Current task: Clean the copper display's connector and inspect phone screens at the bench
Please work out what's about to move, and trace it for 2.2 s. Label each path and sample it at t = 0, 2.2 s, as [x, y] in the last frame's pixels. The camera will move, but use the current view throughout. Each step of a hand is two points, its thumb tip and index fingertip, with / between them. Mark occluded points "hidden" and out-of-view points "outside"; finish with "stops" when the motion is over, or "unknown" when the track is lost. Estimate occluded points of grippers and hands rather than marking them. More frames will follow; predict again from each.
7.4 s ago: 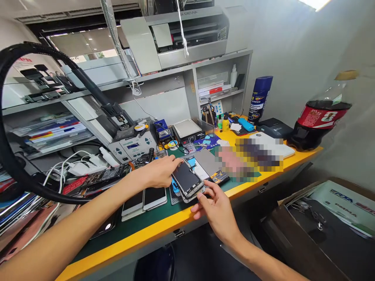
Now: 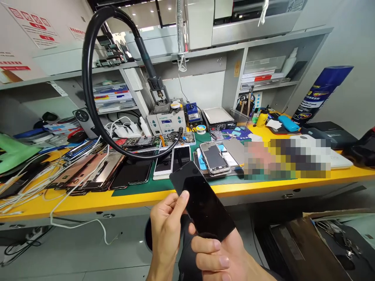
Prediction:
black phone screen with orange flex cable: [203, 201] [182, 214]
left hand: [186, 193]/[182, 211] [149, 181]/[151, 188]

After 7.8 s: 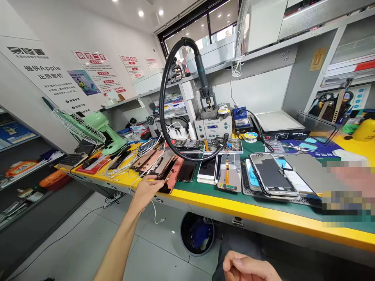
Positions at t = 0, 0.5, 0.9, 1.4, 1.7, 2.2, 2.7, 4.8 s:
silver-backed phone screen with black flex cable: [164, 166] [162, 166] [162, 168] [157, 172] [148, 171] [145, 174] [154, 177] [223, 239]
left hand: [163, 182]/[157, 177] [160, 179]/[156, 178] [158, 178]/[155, 178] [150, 178]/[152, 176] [137, 180]/[143, 177] [133, 184]/[139, 179] [139, 194]/[151, 183] [224, 226]/[216, 221]

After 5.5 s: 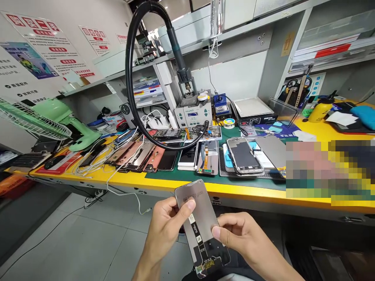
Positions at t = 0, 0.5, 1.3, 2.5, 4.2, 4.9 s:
silver-backed phone screen with black flex cable: [202, 227] [211, 224] [213, 223] [209, 221] [198, 227] [193, 204]
left hand: [192, 201]/[194, 213] [197, 203]/[196, 194] [203, 207]/[203, 216] [198, 206]/[200, 218] [194, 241]/[196, 255] [184, 232]/[188, 252]
right hand: [214, 230]/[219, 246] [205, 228]/[221, 238] [207, 229]/[225, 235] [202, 232]/[220, 235] [189, 200]/[194, 211] [187, 182]/[189, 190]

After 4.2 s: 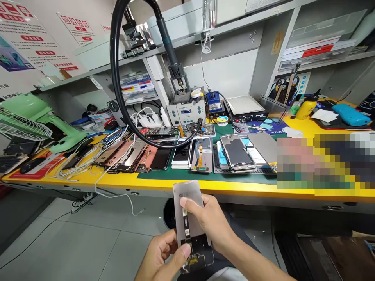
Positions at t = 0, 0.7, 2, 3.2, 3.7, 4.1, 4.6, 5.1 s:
silver-backed phone screen with black flex cable: [193, 226] [188, 202] [190, 188] [172, 182] [169, 192] [170, 191] [173, 193] [172, 183]
left hand: [189, 239]/[192, 254] [179, 231]/[184, 252] [171, 226]/[187, 240] [176, 209]/[155, 197] [175, 214]/[147, 202] [165, 219]/[147, 205] [156, 203]/[182, 203] [167, 190]/[176, 183]
right hand: [183, 199]/[189, 209] [181, 180]/[183, 188] [182, 166]/[182, 174] [184, 186]/[173, 180] [175, 193]/[171, 195] [178, 192]/[174, 194] [182, 192]/[184, 197] [186, 184]/[181, 182]

